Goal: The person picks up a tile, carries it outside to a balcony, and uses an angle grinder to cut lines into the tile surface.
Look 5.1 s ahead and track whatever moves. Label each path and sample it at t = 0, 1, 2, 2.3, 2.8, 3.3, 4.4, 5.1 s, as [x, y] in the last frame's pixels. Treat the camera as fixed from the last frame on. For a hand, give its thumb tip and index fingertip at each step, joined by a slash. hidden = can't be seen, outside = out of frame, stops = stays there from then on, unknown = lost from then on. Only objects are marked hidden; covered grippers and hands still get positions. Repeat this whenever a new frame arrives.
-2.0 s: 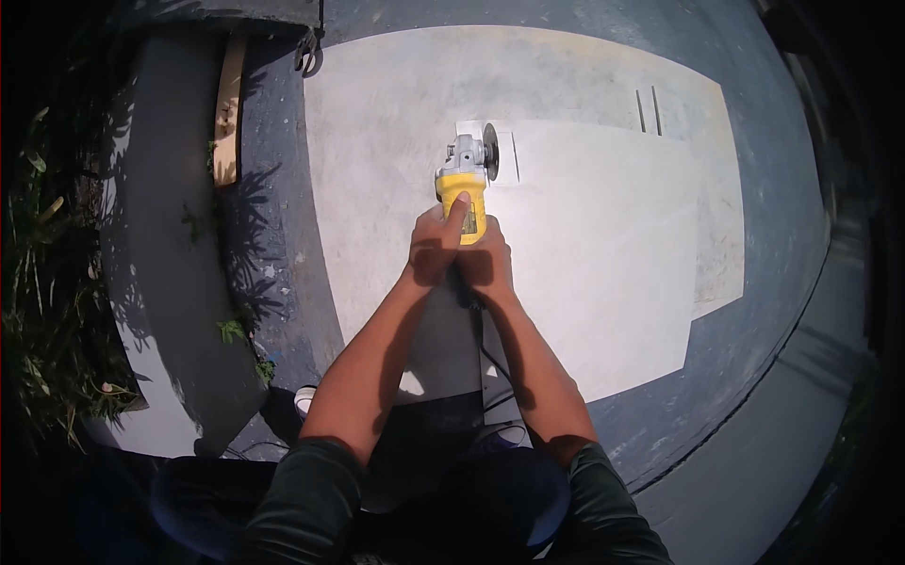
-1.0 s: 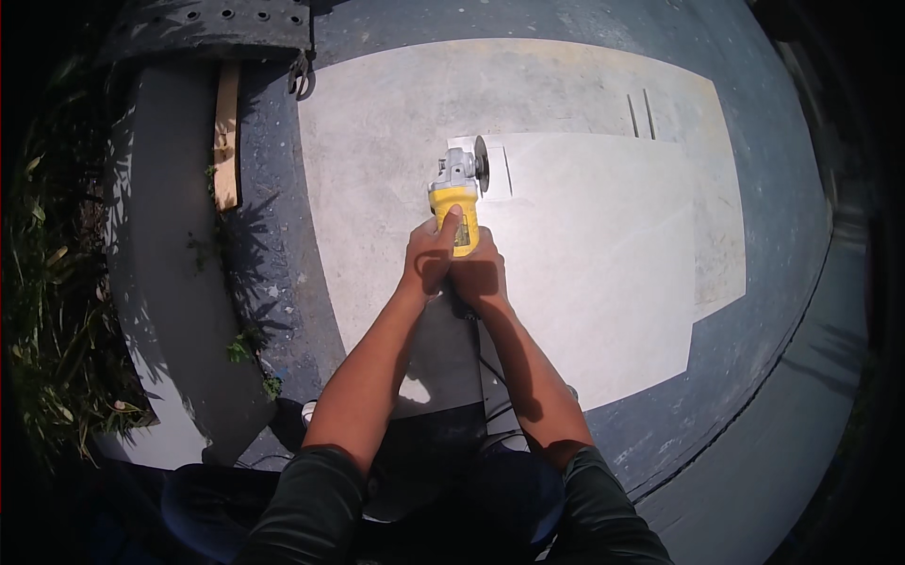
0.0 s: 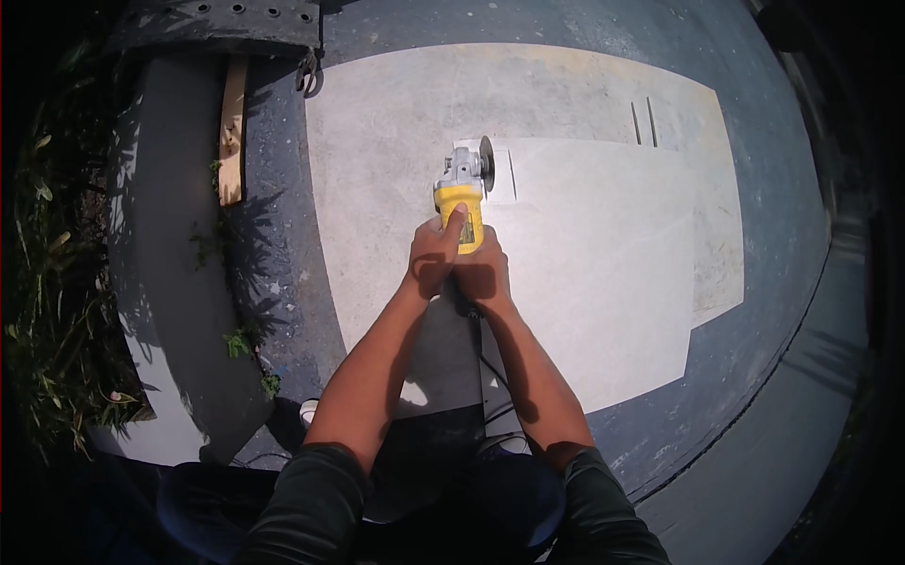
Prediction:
yellow angle grinder: [461, 215] [459, 222] [459, 221] [484, 233] [640, 377] [695, 465] [729, 507] [713, 498]
white square tile: [581, 268] [581, 268] [581, 268] [581, 268] [581, 268] [581, 268] [568, 262] [530, 219]
black marker: hidden hidden hidden hidden hidden [466, 396] [451, 405] [350, 323]
left hand: [462, 205]/[468, 226] [461, 216]/[464, 235] [459, 214]/[463, 233] [461, 225]/[479, 238] [481, 434]/[465, 435] [470, 407]/[457, 401] [437, 384]/[444, 388] [340, 301]/[348, 300]

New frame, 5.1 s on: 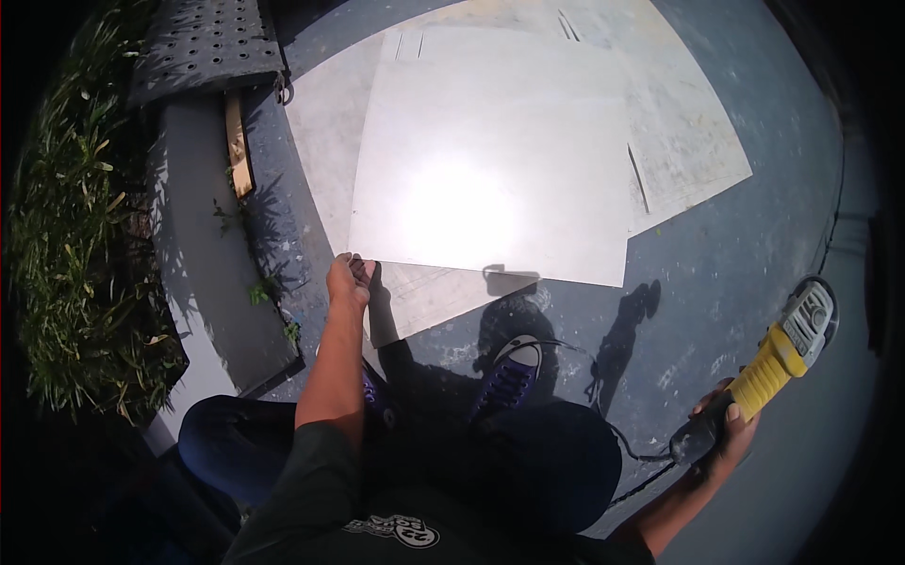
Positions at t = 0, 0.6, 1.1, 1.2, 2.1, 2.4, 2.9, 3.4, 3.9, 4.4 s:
yellow angle grinder: [768, 370] [763, 365] [754, 365] [755, 376] [747, 363] [741, 360] [744, 352] [752, 347] [748, 377] [776, 350]
white square tile: [495, 145] [495, 145] [494, 150] [501, 153] [479, 145] [472, 169] [460, 204] [461, 217] [473, 201] [473, 203]
black marker: [359, 271] [320, 240] hidden hidden hidden hidden [498, 364] [487, 374] hidden hidden
left hand: [346, 252]/[355, 253] [311, 219]/[324, 226] [593, 283]/[613, 273] [596, 281]/[608, 274] [543, 317]/[557, 303] [522, 359]/[527, 347] [475, 395]/[474, 391] [471, 406]/[463, 405] [490, 400]/[487, 393] [545, 392]/[551, 378]
right hand: [737, 406]/[741, 370] [730, 398]/[730, 370] [724, 393]/[722, 370] [727, 400]/[728, 378] [718, 396]/[715, 370] [714, 391]/[710, 366] [720, 393]/[716, 363] [720, 398]/[723, 354] [702, 444]/[712, 377] [728, 438]/[726, 331]

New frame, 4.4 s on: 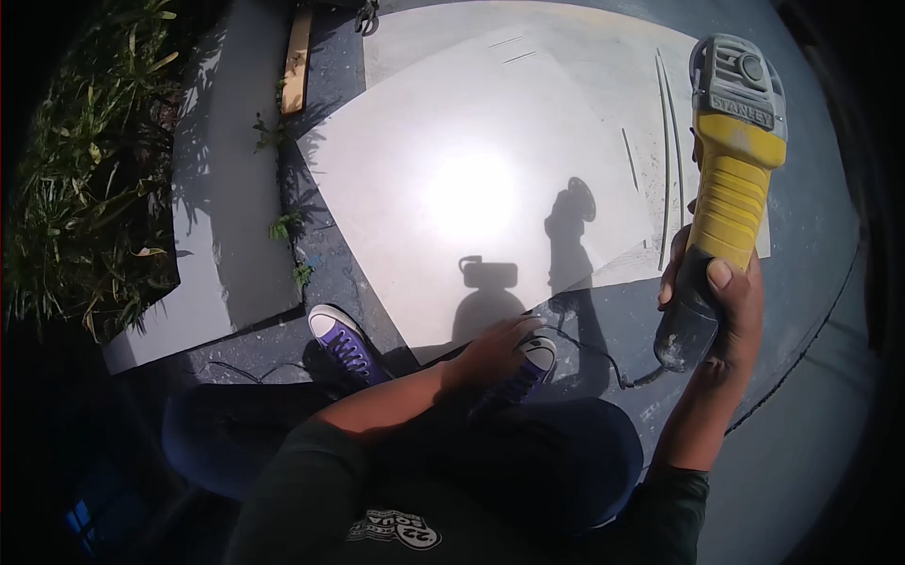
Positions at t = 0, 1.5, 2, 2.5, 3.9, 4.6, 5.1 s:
yellow angle grinder: [733, 186] [497, 96] [488, 85] stops
left hand: [529, 349]/[536, 338] [492, 74]/[497, 101] [481, 69]/[491, 95] [485, 66]/[493, 95] [484, 71]/[487, 101] stops
right hand: [714, 254]/[692, 207] [497, 124]/[511, 118] [492, 113]/[505, 109] [491, 114]/[506, 110] [492, 117]/[506, 113] stops

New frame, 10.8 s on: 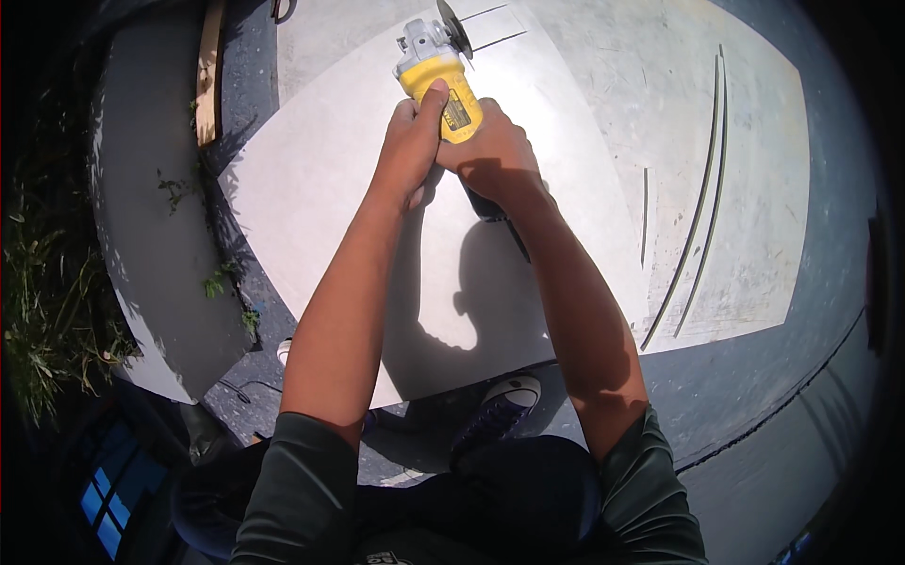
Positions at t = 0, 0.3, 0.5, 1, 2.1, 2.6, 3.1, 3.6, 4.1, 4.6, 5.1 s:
yellow angle grinder: [445, 95] [444, 94] [444, 93] [440, 89] [462, 113] [507, 59] [499, 59] stops
left hand: [440, 83]/[447, 107] [439, 83]/[446, 105] [438, 83]/[444, 103] [427, 80]/[442, 96] [424, 141]/[433, 135] [515, 53]/[512, 74] [505, 53]/[507, 77] stops
right hand: [437, 148]/[472, 129] [437, 147]/[471, 128] [435, 147]/[471, 128] [432, 143]/[470, 124] [456, 172]/[488, 141] [504, 112]/[530, 95] [499, 114]/[525, 97] stops

